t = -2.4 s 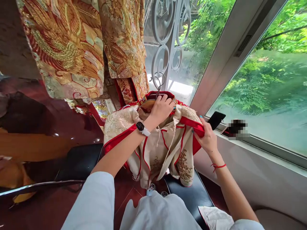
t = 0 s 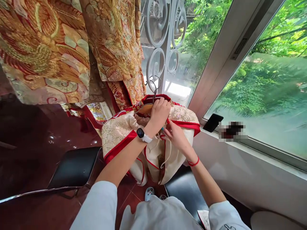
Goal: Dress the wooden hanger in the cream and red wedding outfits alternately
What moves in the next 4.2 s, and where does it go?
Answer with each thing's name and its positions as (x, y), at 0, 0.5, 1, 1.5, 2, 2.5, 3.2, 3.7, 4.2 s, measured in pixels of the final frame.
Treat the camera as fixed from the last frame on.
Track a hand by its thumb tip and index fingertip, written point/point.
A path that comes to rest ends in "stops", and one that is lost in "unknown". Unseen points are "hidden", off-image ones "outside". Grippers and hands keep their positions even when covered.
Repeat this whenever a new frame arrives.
left hand: (167, 106)/(169, 107) (160, 141)/(158, 141) (147, 173)/(152, 178) (157, 137)/(158, 142) (153, 144)/(155, 151) (156, 148)/(153, 140) (159, 148)/(160, 143) (149, 156)/(153, 154) (106, 132)/(104, 126)
right hand: (165, 130)/(165, 132) (166, 147)/(162, 149) (155, 141)/(154, 149) (160, 142)/(158, 147) (154, 144)/(155, 148) (156, 142)/(154, 143) (155, 142)/(155, 147) (157, 150)/(160, 158) (169, 116)/(168, 108)

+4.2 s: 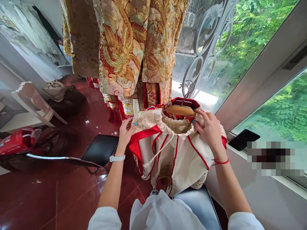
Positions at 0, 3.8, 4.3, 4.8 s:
cream skirt with red trim and drawstring: (173, 147) (178, 151) (175, 150) (177, 153)
left hand: (137, 123)/(135, 118) (171, 145)/(171, 147) (169, 105)/(165, 102) unknown
right hand: (196, 121)/(195, 112) (164, 126)/(172, 129) (164, 127)/(171, 128) (166, 125)/(173, 127)

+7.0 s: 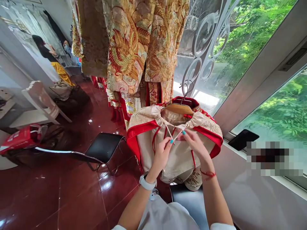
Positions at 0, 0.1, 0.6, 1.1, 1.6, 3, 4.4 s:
right hand: (179, 131)/(176, 132) (183, 136)/(181, 132) (172, 133)/(165, 128) (178, 132)/(169, 134) (181, 132)/(176, 131) (194, 134)/(189, 134) (177, 128)/(177, 134)

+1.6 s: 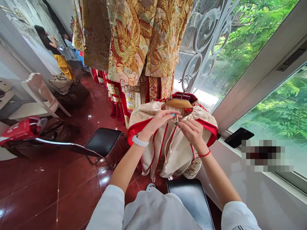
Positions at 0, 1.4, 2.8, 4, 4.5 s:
left hand: (174, 115)/(180, 116) (166, 121)/(167, 118) (174, 122)/(177, 122) (168, 122)/(165, 122) (138, 107)/(137, 108)
right hand: (179, 125)/(174, 125) (192, 128)/(187, 128) (175, 121)/(174, 128) (201, 119)/(195, 125) (209, 125)/(211, 116)

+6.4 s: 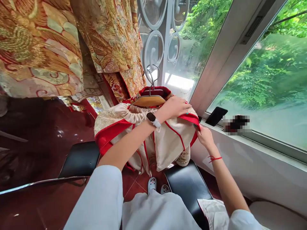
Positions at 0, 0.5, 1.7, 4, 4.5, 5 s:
cream skirt with red trim and drawstring: (151, 135) (152, 135) (145, 133) (149, 138) stops
cream jacket with gold embroidery: (215, 215) (215, 215) (215, 215) hidden hidden (137, 197)
left hand: (186, 111)/(189, 107) (183, 112)/(191, 108) (184, 113)/(186, 113) (167, 187)/(170, 178) unknown
right hand: (197, 125)/(195, 127) (190, 134)/(195, 124) (182, 131)/(190, 121) unknown

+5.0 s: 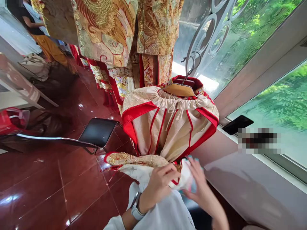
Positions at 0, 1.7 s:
cream jacket with gold embroidery: (151, 171) (124, 102)

